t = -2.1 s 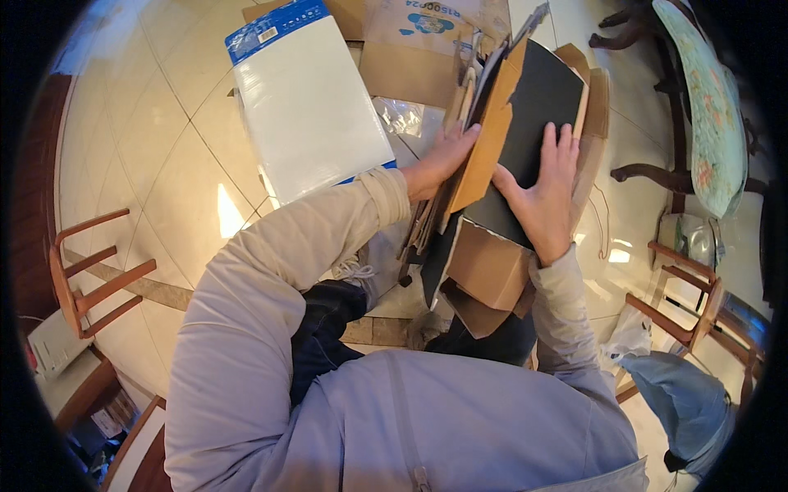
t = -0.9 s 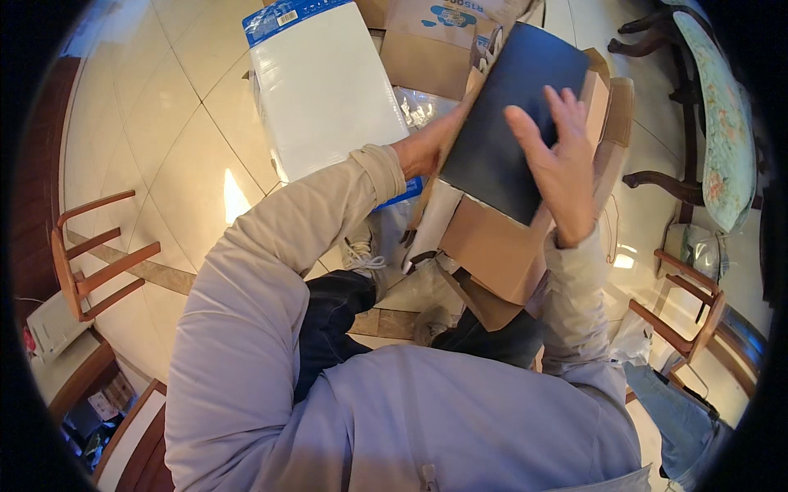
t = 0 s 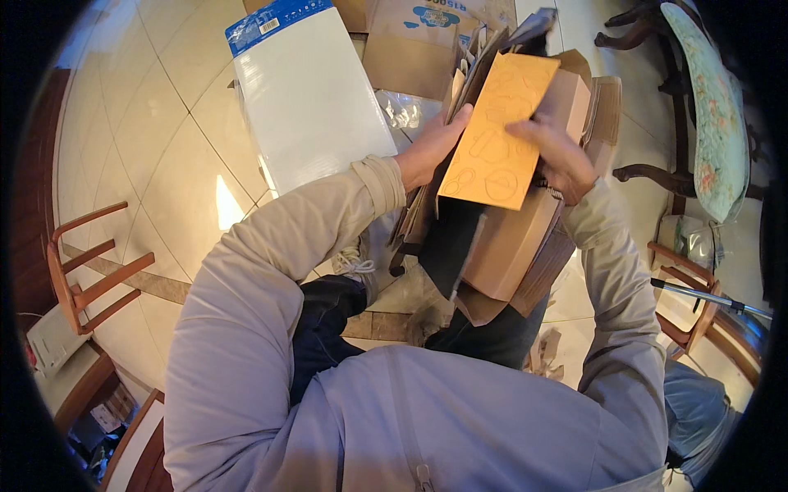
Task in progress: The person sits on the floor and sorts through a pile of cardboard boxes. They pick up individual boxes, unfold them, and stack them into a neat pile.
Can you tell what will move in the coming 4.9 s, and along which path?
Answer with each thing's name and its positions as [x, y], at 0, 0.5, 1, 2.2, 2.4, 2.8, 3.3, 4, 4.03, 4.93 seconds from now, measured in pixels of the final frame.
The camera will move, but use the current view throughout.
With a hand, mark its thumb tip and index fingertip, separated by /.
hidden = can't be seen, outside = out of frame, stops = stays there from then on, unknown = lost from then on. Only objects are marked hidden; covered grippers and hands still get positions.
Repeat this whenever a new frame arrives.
bundle of flattened cardboard boxes: [511, 191] [513, 191] [508, 185] [512, 181] [506, 180] [511, 173] [519, 174] [504, 173] [504, 174] [526, 187]
yellow-orange flattened box: [497, 130] [486, 135] [464, 129] [493, 127] [484, 122] [493, 118] [510, 127] [480, 143] [481, 144] [517, 143]
black flattened box: [456, 234] [458, 234] [494, 172] [486, 180] [483, 155] [496, 146] [512, 162] [490, 165] [492, 166] [525, 164]
left hand: [474, 108]/[480, 116] [481, 146]/[441, 113] [469, 137]/[457, 111] [502, 185]/[462, 121] [489, 167]/[454, 114] [494, 166]/[461, 116] [536, 174]/[471, 130] [508, 189]/[447, 154] [509, 189]/[448, 154] [539, 193]/[480, 148]
right hand: [511, 116]/[499, 112] [493, 133]/[496, 129] [518, 136]/[548, 111] [499, 117]/[518, 107] [585, 143]/[592, 128] [579, 149]/[550, 133] [564, 144]/[571, 142] [517, 175]/[559, 155] [520, 175]/[564, 157] [545, 182]/[594, 160]

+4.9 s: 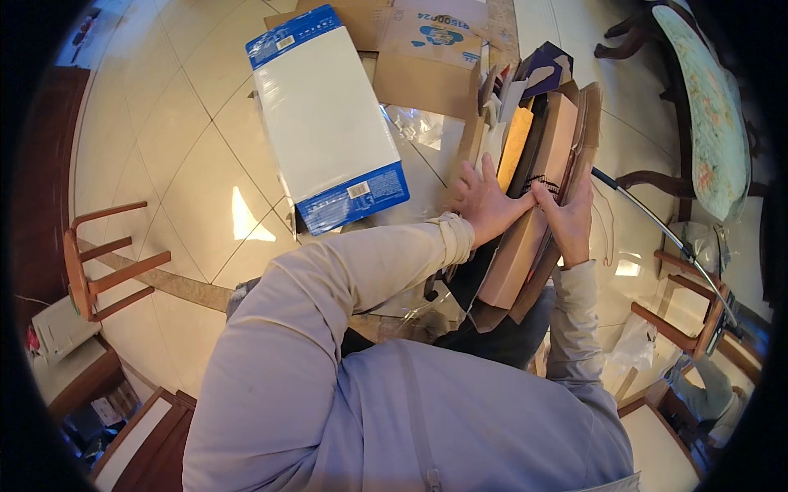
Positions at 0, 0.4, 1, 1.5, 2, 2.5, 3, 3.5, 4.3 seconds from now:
yellow-orange flattened box: [513, 150] [520, 152] [518, 150] [527, 153] [526, 154] [526, 153] [527, 152] [540, 155] [537, 149]
black flattened box: [522, 170] [527, 176] [525, 170] [534, 176] [531, 178] [534, 172] [530, 180] [544, 187] [537, 181]
left hand: [535, 196]/[481, 156] [541, 200]/[488, 158] [540, 201]/[486, 158] [542, 204]/[493, 157] [544, 204]/[492, 156] [546, 202]/[492, 155] [542, 203]/[492, 158] [552, 212]/[508, 168] [547, 215]/[503, 167]
right hand: [540, 184]/[588, 163] [533, 168]/[587, 152] [545, 172]/[590, 155] [542, 158]/[594, 142] [546, 155]/[598, 143] [596, 171]/[611, 169] [531, 145]/[585, 137] [532, 156]/[585, 142] [525, 164]/[578, 137]

